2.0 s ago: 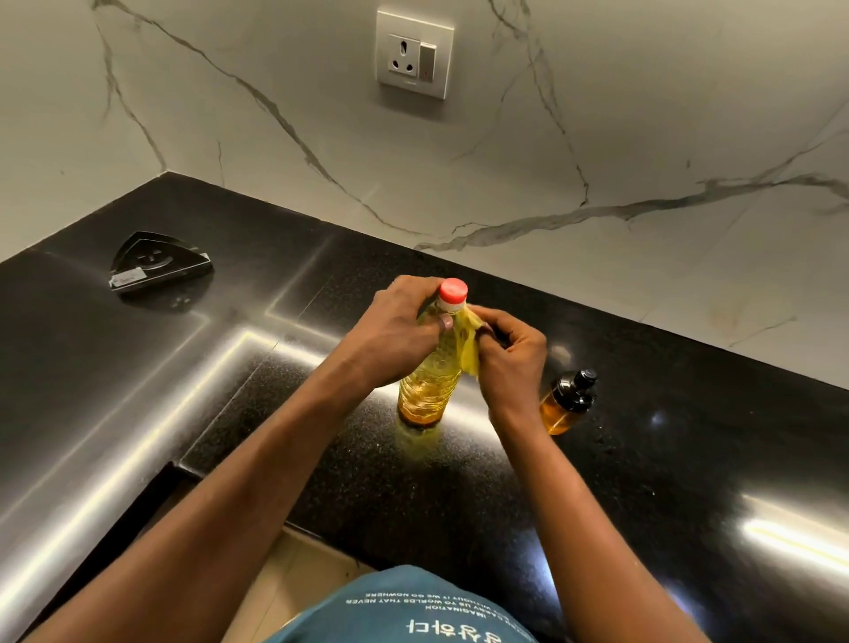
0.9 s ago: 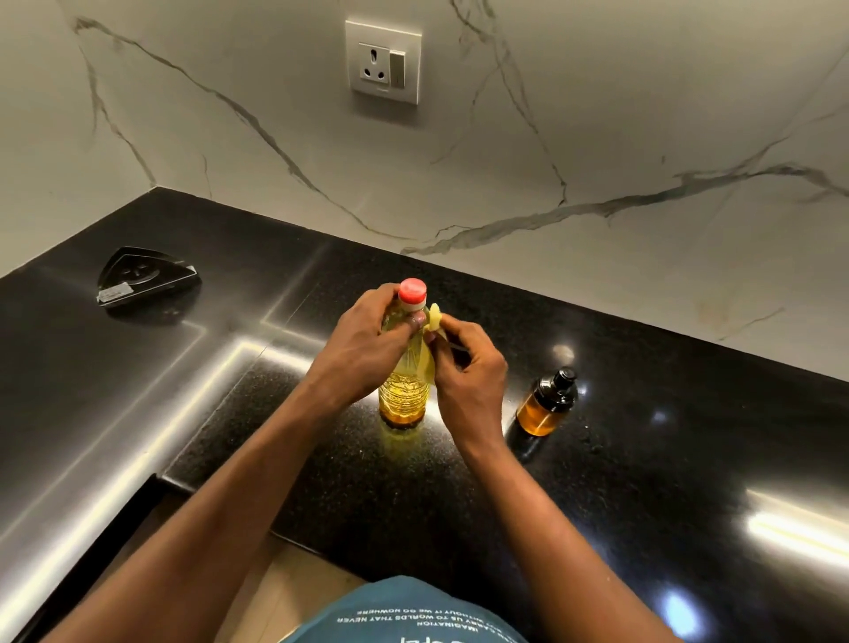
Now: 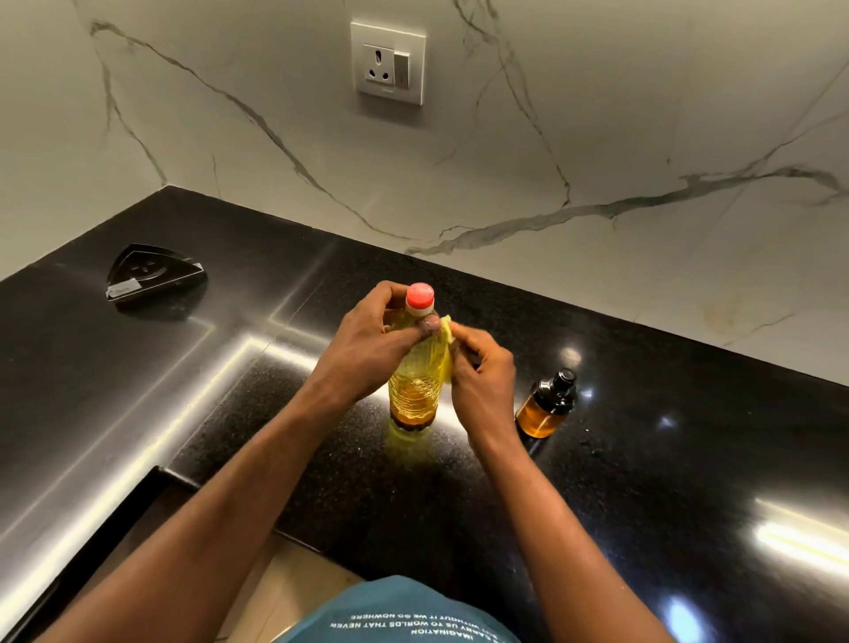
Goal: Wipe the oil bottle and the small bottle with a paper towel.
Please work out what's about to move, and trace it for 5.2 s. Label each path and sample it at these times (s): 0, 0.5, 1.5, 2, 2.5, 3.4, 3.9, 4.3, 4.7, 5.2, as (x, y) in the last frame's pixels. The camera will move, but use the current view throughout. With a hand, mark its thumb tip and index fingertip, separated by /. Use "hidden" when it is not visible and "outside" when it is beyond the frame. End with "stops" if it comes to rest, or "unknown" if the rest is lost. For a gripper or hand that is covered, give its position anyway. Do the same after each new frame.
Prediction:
yellow paper towel: (444, 343) (449, 338) (446, 393) (447, 392) (452, 364) (446, 368) (447, 375) (434, 412) (445, 398) (449, 384)
left hand: (436, 324)/(425, 298) (438, 323)/(440, 298) (458, 349)/(424, 299) stops
right hand: (447, 338)/(438, 321) (453, 332)/(448, 307) (457, 367)/(431, 361) (468, 358)/(432, 356) (454, 351)/(443, 341) (463, 343)/(450, 331) (455, 364)/(452, 344) (446, 381)/(437, 370) (462, 367)/(429, 362) (471, 348)/(434, 345)

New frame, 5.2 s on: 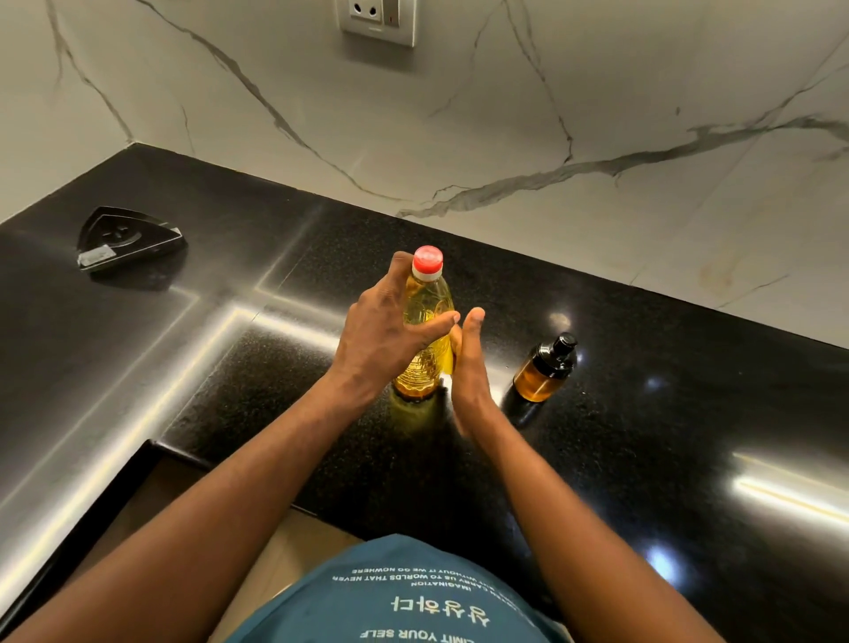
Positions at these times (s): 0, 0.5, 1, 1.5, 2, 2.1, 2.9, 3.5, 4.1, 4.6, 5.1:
yellow paper towel: (448, 350) (443, 339) (455, 347) (443, 336) (443, 350) (439, 331) (436, 372) (424, 382) (431, 370) (444, 366) (449, 364)
left hand: (455, 316)/(421, 269) (459, 318)/(425, 270) (450, 311)/(432, 244) (453, 285)/(435, 277) (453, 287)/(435, 275) (453, 287)/(433, 276) (452, 285)/(433, 279) (450, 285)/(431, 277) (450, 286)/(431, 275) (451, 288)/(432, 278) (440, 284)/(436, 244)
right hand: (472, 313)/(432, 311) (472, 290)/(416, 305) (463, 354)/(460, 331) (460, 310)/(430, 305) (460, 327)/(423, 322) (466, 312)/(421, 313) (457, 347)/(417, 346) (452, 347)/(417, 347) (469, 340)/(431, 337) (449, 355)/(431, 351) (455, 363)/(447, 348)

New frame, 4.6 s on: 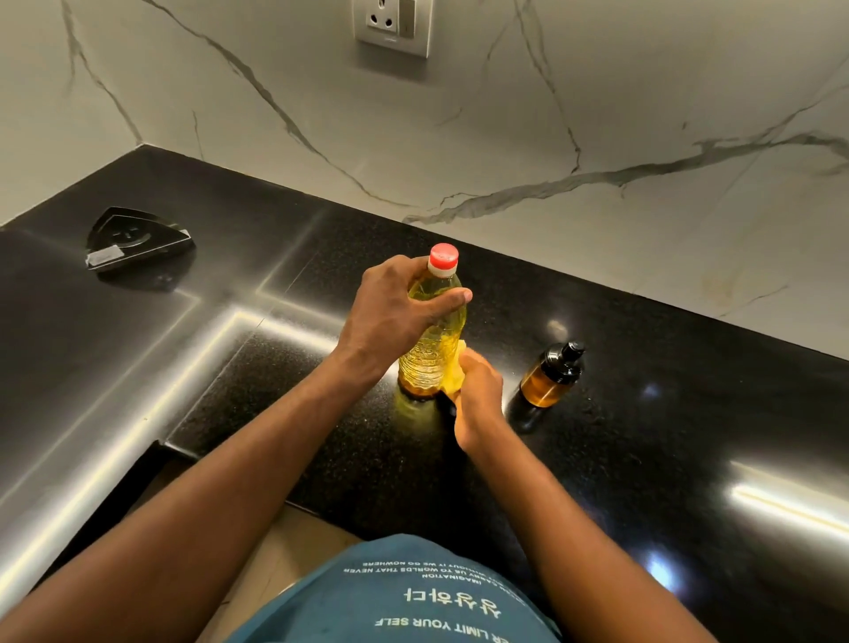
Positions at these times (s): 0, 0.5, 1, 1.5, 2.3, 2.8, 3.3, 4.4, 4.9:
yellow paper towel: (454, 370) (459, 368) (451, 347) (438, 367) (448, 342) (453, 334) (449, 343) (442, 360) (442, 357)
left hand: (467, 293)/(446, 282) (456, 288)/(451, 250) (461, 273)/(443, 263) stops
right hand: (459, 359)/(441, 355) (465, 367)/(457, 352) (472, 329)/(436, 321) (466, 347)/(431, 340) (467, 312)/(424, 320) (447, 340)/(439, 322) (459, 337)/(455, 319) (459, 326)/(426, 323) (460, 315)/(417, 325)

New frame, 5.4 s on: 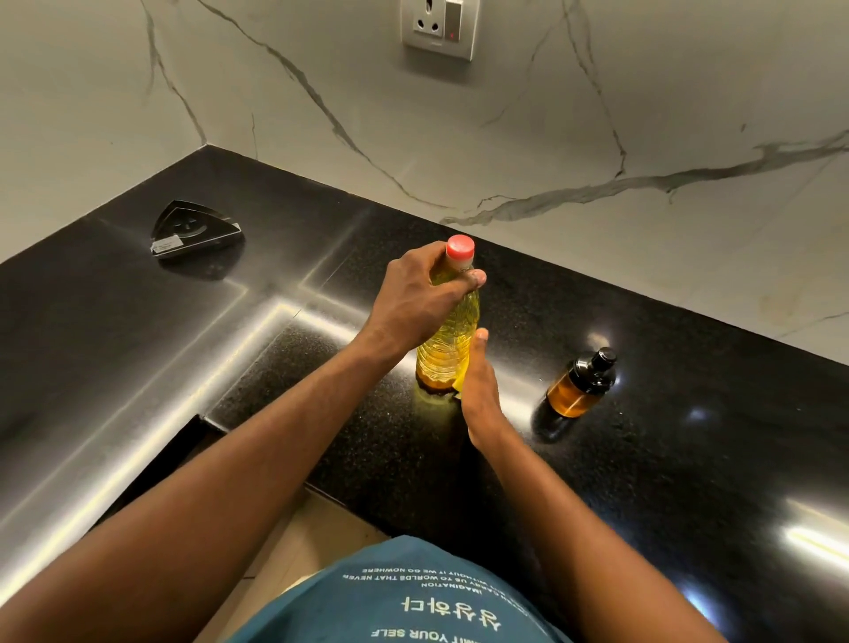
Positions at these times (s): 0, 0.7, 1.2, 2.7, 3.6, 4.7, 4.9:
yellow paper towel: (463, 367) (468, 338) (484, 362) (462, 363) (468, 354) (481, 383) (469, 376)
left hand: (480, 275)/(465, 272) (482, 275)/(467, 271) (478, 285)/(479, 274) (486, 283)/(474, 272) (486, 285)/(477, 272) (479, 369)/(450, 309) (478, 352)/(448, 310)
right hand: (481, 326)/(451, 332) (500, 304)/(442, 316) (484, 367)/(482, 347) (482, 339)/(467, 325) (492, 318)/(452, 327) (486, 372)/(474, 360) (473, 360)/(469, 346)

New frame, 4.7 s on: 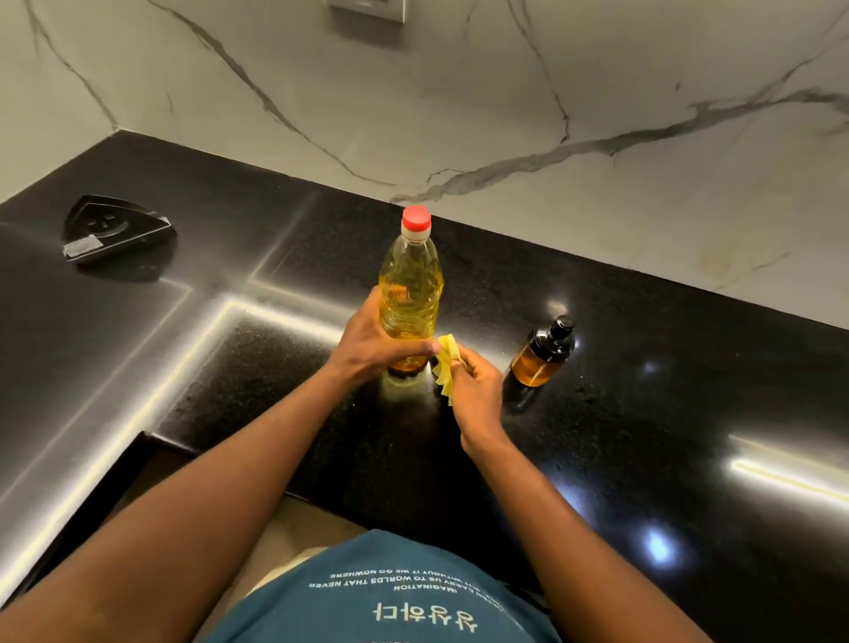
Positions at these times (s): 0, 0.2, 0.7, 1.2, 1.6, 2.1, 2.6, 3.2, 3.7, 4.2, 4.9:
oil bottle with red cap: (411, 292) (404, 285) (386, 243) (366, 232) (350, 240) (360, 226) (367, 217) (369, 228) (366, 244) stops
yellow paper towel: (446, 363) (433, 358) (427, 339) (425, 332) (409, 339) (420, 324) (410, 316) (431, 318) (432, 311) (550, 282) (575, 344)
left hand: (442, 350)/(407, 291) (439, 333)/(405, 292) (435, 304)/(400, 266) (416, 283)/(379, 246) (405, 286)/(362, 254) (412, 284)/(379, 248) (413, 270)/(374, 233) (398, 275)/(365, 233) (399, 299)/(325, 241) (437, 324)/(415, 294) (562, 356)/(561, 337)
right hand: (449, 352)/(437, 341) (435, 341)/(430, 328) (486, 291)/(415, 301) (486, 303)/(418, 312) (460, 308)/(406, 313) (462, 260)/(392, 284) (418, 300)/(396, 297) (439, 315)/(435, 311) (441, 291)/(434, 295) (556, 277)/(562, 267) (562, 366)/(569, 333)

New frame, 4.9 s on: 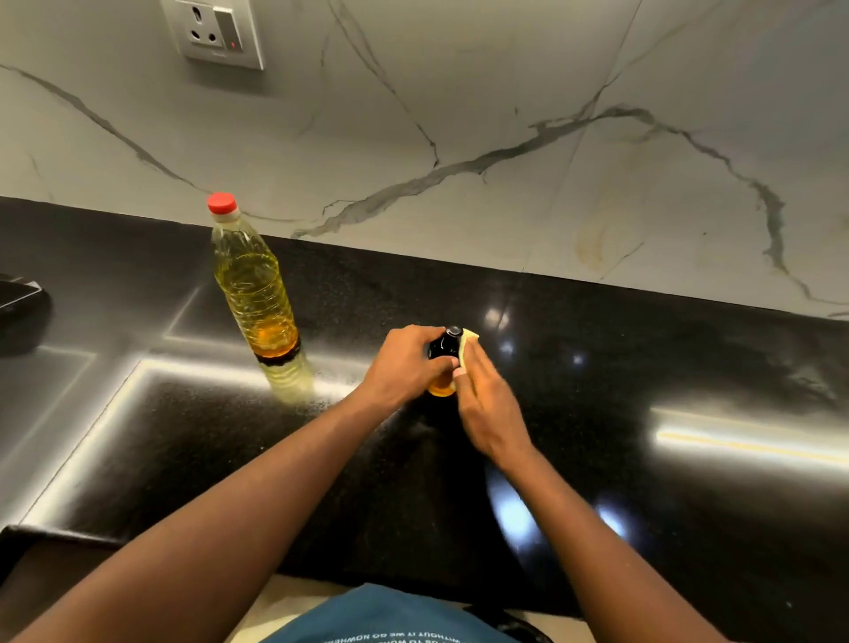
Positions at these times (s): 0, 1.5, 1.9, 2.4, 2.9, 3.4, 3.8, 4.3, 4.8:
yellow paper towel: (467, 349) hidden (468, 337) (467, 337) (459, 347) (473, 372) (447, 350) (451, 362) (457, 372)
left hand: (453, 362)/(453, 344) (455, 361)/(456, 340) (454, 358)/(457, 345) (450, 359)/(456, 342) (451, 369)/(454, 347) (441, 360)/(434, 323) (445, 365)/(438, 362) stops
right hand: (457, 371)/(462, 339) (479, 309)/(425, 354) (467, 341)/(464, 327) (450, 365)/(463, 337) (470, 330)/(458, 326) (480, 364)/(474, 345) (455, 321)/(427, 335) (444, 367)/(453, 336) (466, 326)/(421, 347)

